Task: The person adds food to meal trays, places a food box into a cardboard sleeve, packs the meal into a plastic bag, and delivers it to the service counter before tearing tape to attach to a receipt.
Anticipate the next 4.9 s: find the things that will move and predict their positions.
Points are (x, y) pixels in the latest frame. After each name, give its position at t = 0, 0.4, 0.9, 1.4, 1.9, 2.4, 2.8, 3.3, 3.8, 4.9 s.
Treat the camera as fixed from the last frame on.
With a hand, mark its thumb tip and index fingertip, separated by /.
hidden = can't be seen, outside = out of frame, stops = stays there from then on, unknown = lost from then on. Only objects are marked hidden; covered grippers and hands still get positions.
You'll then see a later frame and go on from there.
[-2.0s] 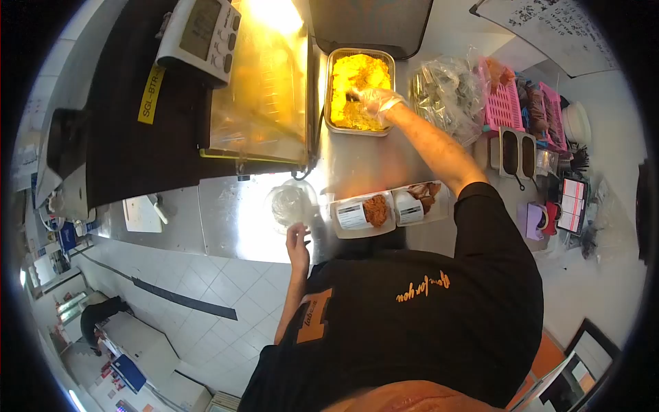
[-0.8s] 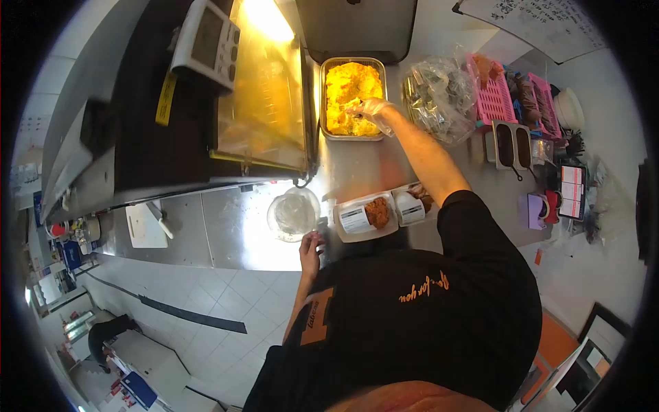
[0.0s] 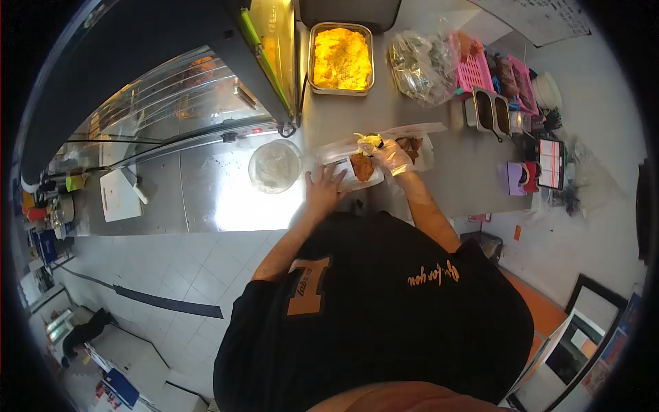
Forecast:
small black serving scoop: (371, 144) (344, 66) (338, 71) (370, 151) (374, 100) (330, 55) (332, 63) (420, 122) (427, 145) (346, 65)
white paper receipt: (341, 172) (335, 172) (338, 171) (311, 181) (302, 190) (295, 200) (297, 190) (330, 173) (332, 170) (336, 175)
left hand: (346, 189)/(341, 173) (340, 196)/(333, 179) (335, 179)/(329, 166) (313, 185)/(292, 171) (298, 194)/(294, 189) (291, 205)/(290, 203) (296, 194)/(294, 192) (333, 183)/(330, 169) (336, 185)/(329, 177) (333, 212)/(327, 209)
right hand: (360, 143)/(363, 141) (340, 73)/(349, 58) (330, 78)/(341, 73) (362, 156)/(362, 149) (371, 108)/(383, 86) (332, 54)/(331, 45) (336, 65)/(339, 60) (411, 121)/(412, 124) (425, 159)/(438, 145) (445, 54)/(447, 48)

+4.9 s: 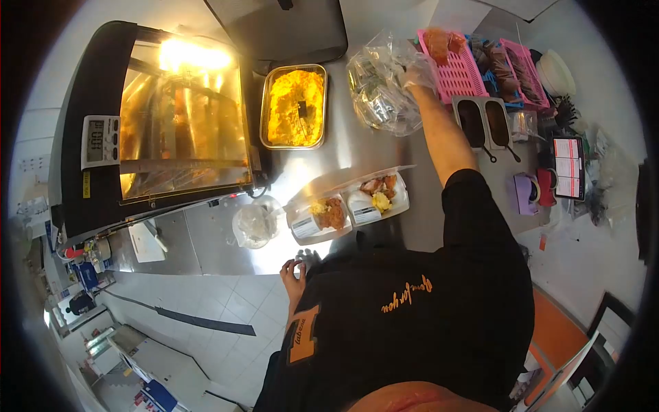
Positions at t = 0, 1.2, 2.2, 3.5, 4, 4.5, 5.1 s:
white paper receipt: (362, 208) (362, 208) (362, 208) (363, 210) (383, 197) (403, 207) (379, 216)
orange Mang Katsu meal box: (377, 197) (372, 204) (390, 195) stops
left hand: (304, 265)/(300, 261) (275, 229)/(268, 222) (340, 264)/(334, 263) (354, 210)/(358, 208) (372, 202)/(375, 196) (395, 208)/(398, 205) (369, 222)/(368, 215)
right hand: (408, 66)/(411, 58) (391, 187)/(400, 178) (514, 90)/(515, 87) (514, 97)/(515, 88) (508, 86)/(506, 77) (504, 85)/(504, 79) (540, 90)/(527, 88)

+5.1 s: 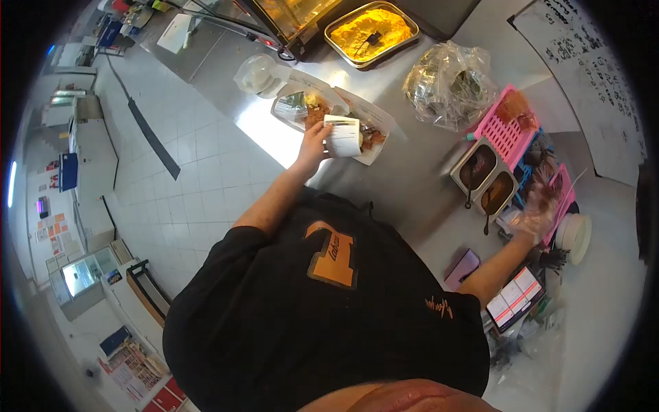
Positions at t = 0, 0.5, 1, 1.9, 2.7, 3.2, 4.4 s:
white paper receipt: (343, 136) (307, 156) (336, 167) (348, 168) stops
orange Mang Katsu meal box: (366, 136) (356, 134) (385, 162) stops
brown sauce packet: (543, 196) (392, 157) (410, 195) (304, 91) (315, 120) (315, 120) hidden
crumpled clear plastic glove: hidden hidden hidden hidden (271, 68) (222, 59) (411, 251)
left hand: (331, 126)/(337, 126) (297, 151)/(292, 143) (332, 164)/(335, 149) (248, 124)/(266, 113) (266, 79)/(259, 73) (219, 62)/(204, 53) (266, 90)/(262, 83)
right hand: (555, 202)/(547, 190) (378, 150)/(391, 149) (401, 186)/(401, 187) (274, 83)/(282, 80) (358, 190)/(362, 187) (299, 153)/(306, 149) (395, 275)/(397, 277)

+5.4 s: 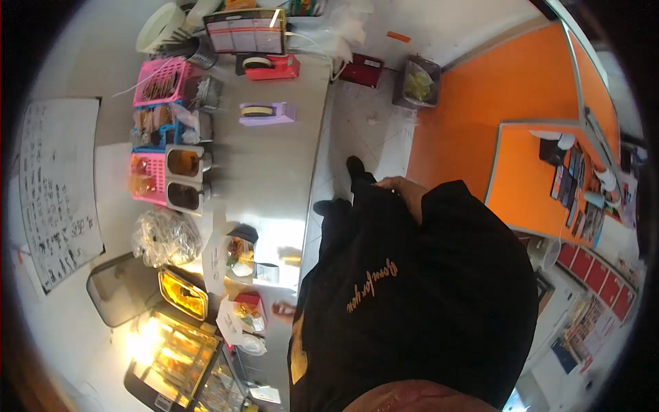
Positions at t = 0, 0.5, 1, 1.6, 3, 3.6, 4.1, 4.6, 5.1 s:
white paper receipt: (267, 273) hidden hidden hidden (272, 259) (254, 193) (254, 196) (239, 188) (239, 188)
crumpled clear plastic glove: (373, 121) (373, 121) (402, 125) (425, 64) hidden hidden hidden hidden hidden
pen: hidden hidden hidden hidden (184, 90) (258, 188) (256, 198) hidden hidden
left hand: (283, 297)/(275, 295) (322, 173)/(309, 161) (315, 183)/(300, 173) (323, 175)/(311, 158) (289, 270)/(274, 270) (286, 209)/(266, 201) (280, 210)/(265, 204) (228, 267)/(227, 263) (248, 276)/(244, 272)
right hand: (370, 188)/(376, 192) (376, 136)/(377, 129) (397, 118)/(402, 120) (428, 64)/(432, 62) (197, 83)/(196, 74) (250, 198)/(258, 196) (252, 197)/(249, 198) (230, 249)/(232, 238) (241, 239)/(237, 234)

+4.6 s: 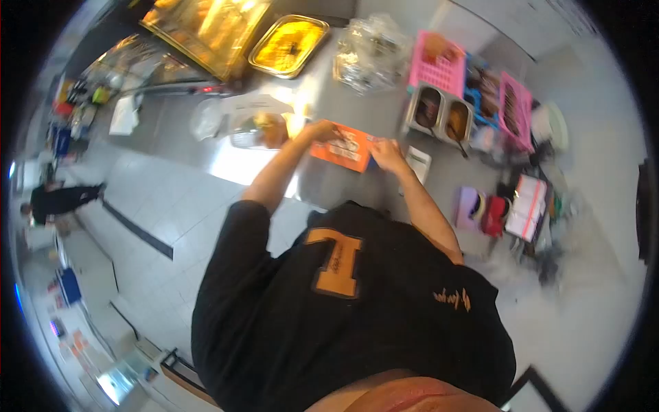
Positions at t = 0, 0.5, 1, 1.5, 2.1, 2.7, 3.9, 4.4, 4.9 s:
orange Mang Katsu meal box: (343, 146) (345, 154) (350, 172) (348, 178) (358, 182) (383, 181) (447, 224) (370, 169) (355, 139)
left hand: (344, 135)/(342, 130) (327, 154)/(324, 144) (324, 172)/(324, 170) (330, 188)/(330, 155) (341, 203)/(358, 191) (374, 203)/(380, 181) (427, 233)/(438, 206) (342, 175)/(332, 159) (295, 158)/(292, 148)
right hand: (369, 148)/(374, 148) (369, 156)/(369, 148) (385, 160)/(380, 161) (372, 180)/(375, 157) (381, 195)/(372, 184) (479, 221)/(476, 223) (442, 226)/(444, 240) (380, 166)/(389, 153) (419, 179)/(428, 181)

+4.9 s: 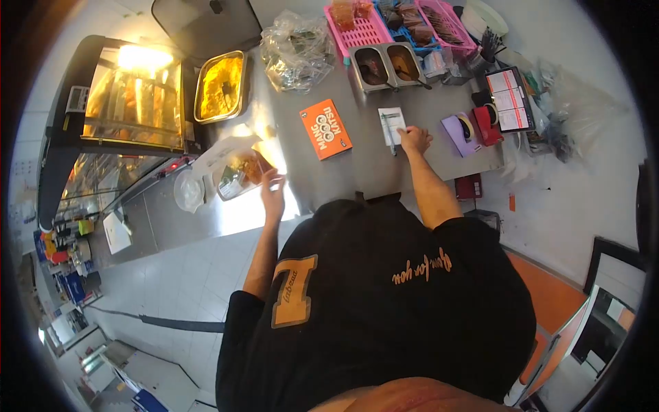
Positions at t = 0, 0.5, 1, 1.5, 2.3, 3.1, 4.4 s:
white paper receipt: (392, 126) (359, 142) (367, 143) (368, 146) (365, 144) (367, 147) (356, 142)
orange Mang Katsu meal box: (325, 130) (356, 143) (364, 146) (364, 146) (364, 146) (364, 146) (355, 144)
purple tape dispenser: (461, 134) (461, 134) (463, 132) (451, 120) (457, 122) stops
left hand: (284, 177)/(276, 170) (357, 161)/(333, 144) (382, 164)/(375, 146) (372, 160)/(370, 146) (373, 168)/(365, 147) (357, 138)/(347, 121) (363, 155)/(343, 132)
right hand: (402, 133)/(410, 130) (371, 145)/(377, 140) (474, 139)/(494, 128) (463, 129)/(458, 133) (396, 131)/(394, 137) (468, 127)/(470, 131) (374, 175)/(380, 167)

